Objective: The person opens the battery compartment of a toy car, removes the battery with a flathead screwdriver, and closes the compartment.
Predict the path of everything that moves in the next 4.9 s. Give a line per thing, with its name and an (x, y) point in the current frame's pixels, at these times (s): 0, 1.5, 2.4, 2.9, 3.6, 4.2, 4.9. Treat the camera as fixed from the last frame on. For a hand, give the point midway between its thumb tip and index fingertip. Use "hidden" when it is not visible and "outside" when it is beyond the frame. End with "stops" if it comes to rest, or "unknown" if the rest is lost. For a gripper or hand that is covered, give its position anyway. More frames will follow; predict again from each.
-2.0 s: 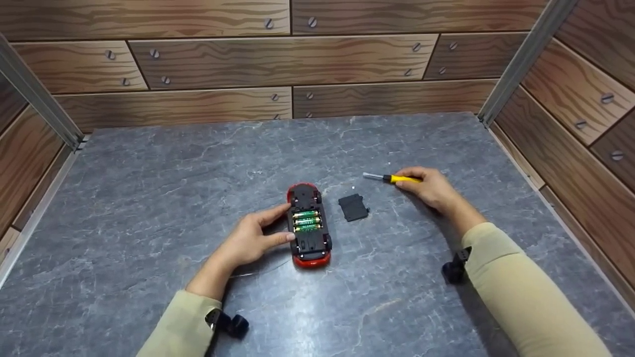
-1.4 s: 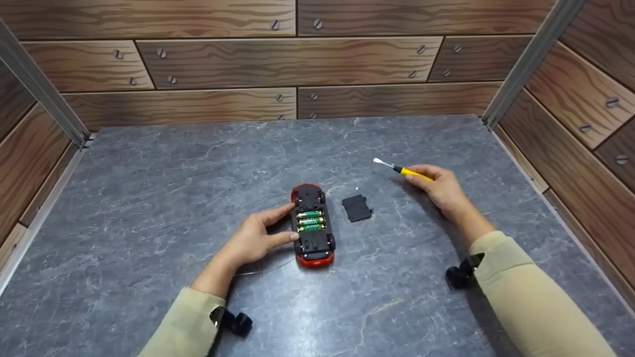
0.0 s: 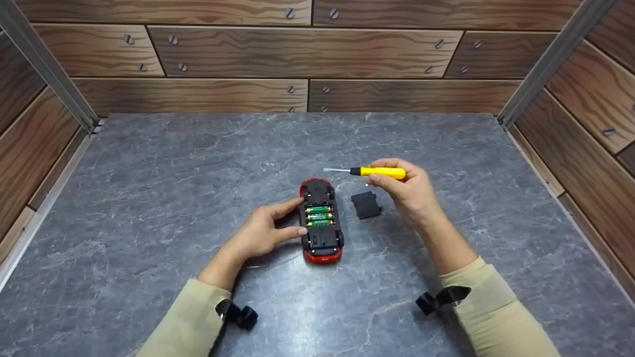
yellow-handled flathead screwdriver: (371, 172) (358, 188) (355, 189) (355, 190) (354, 190) (360, 189) (365, 188)
right hand: (379, 177) (367, 190) (365, 188) (366, 189) (364, 189) (373, 188) (378, 188)

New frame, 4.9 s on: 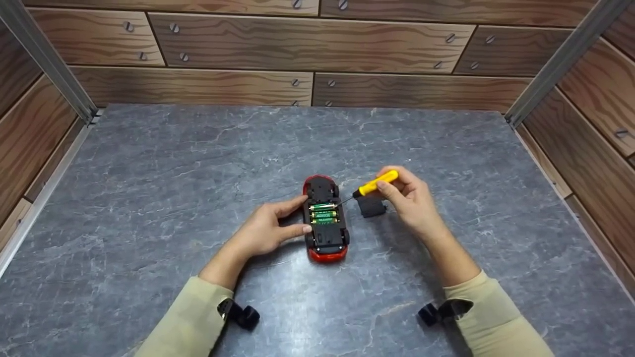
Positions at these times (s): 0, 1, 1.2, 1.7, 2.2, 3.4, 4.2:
yellow-handled flathead screwdriver: (370, 186) (372, 186) (372, 185) (373, 184) (373, 184) (359, 191) (354, 193)
right hand: (384, 186) (387, 185) (386, 185) (387, 183) (387, 182) (370, 190) (361, 194)

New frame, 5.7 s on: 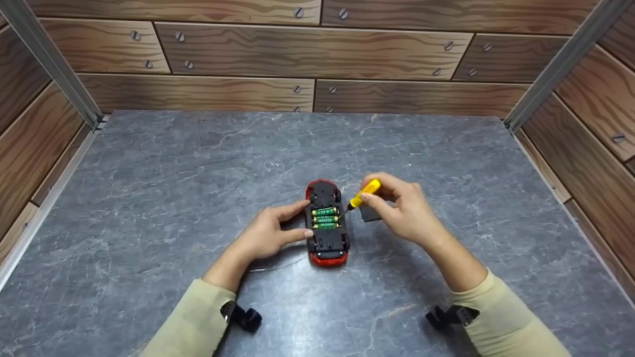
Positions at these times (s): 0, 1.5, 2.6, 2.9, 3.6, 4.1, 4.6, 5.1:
right hand: (369, 198) (377, 197) (382, 197) (384, 197) (386, 197) stops

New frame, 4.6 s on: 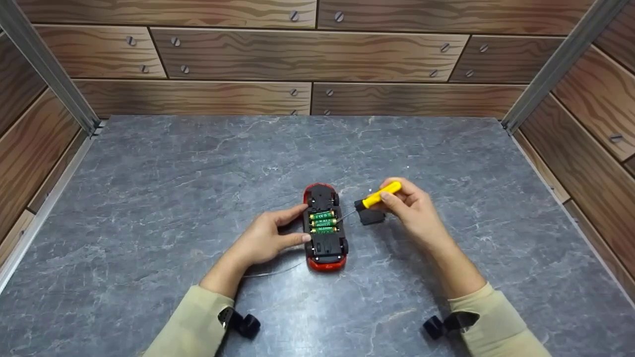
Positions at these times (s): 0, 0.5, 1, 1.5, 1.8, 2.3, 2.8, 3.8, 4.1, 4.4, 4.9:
right hand: (387, 198) (387, 198) (387, 198) (387, 198) (387, 197) (387, 197) (388, 196) (390, 194) (386, 199) (380, 203) (376, 206)

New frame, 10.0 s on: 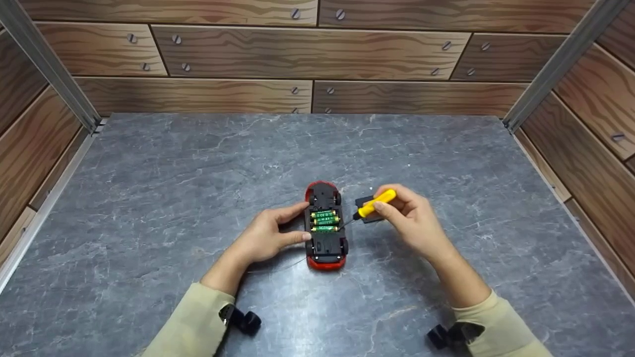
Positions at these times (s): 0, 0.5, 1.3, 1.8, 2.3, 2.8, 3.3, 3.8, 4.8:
yellow-handled flathead screwdriver: (368, 209) (369, 208) (371, 206) (372, 206) (372, 206) (372, 205) (372, 205) (390, 194) (411, 168)
right hand: (382, 206) (383, 205) (386, 204) (387, 203) (387, 203) (387, 202) (387, 202) (403, 193) (424, 170)

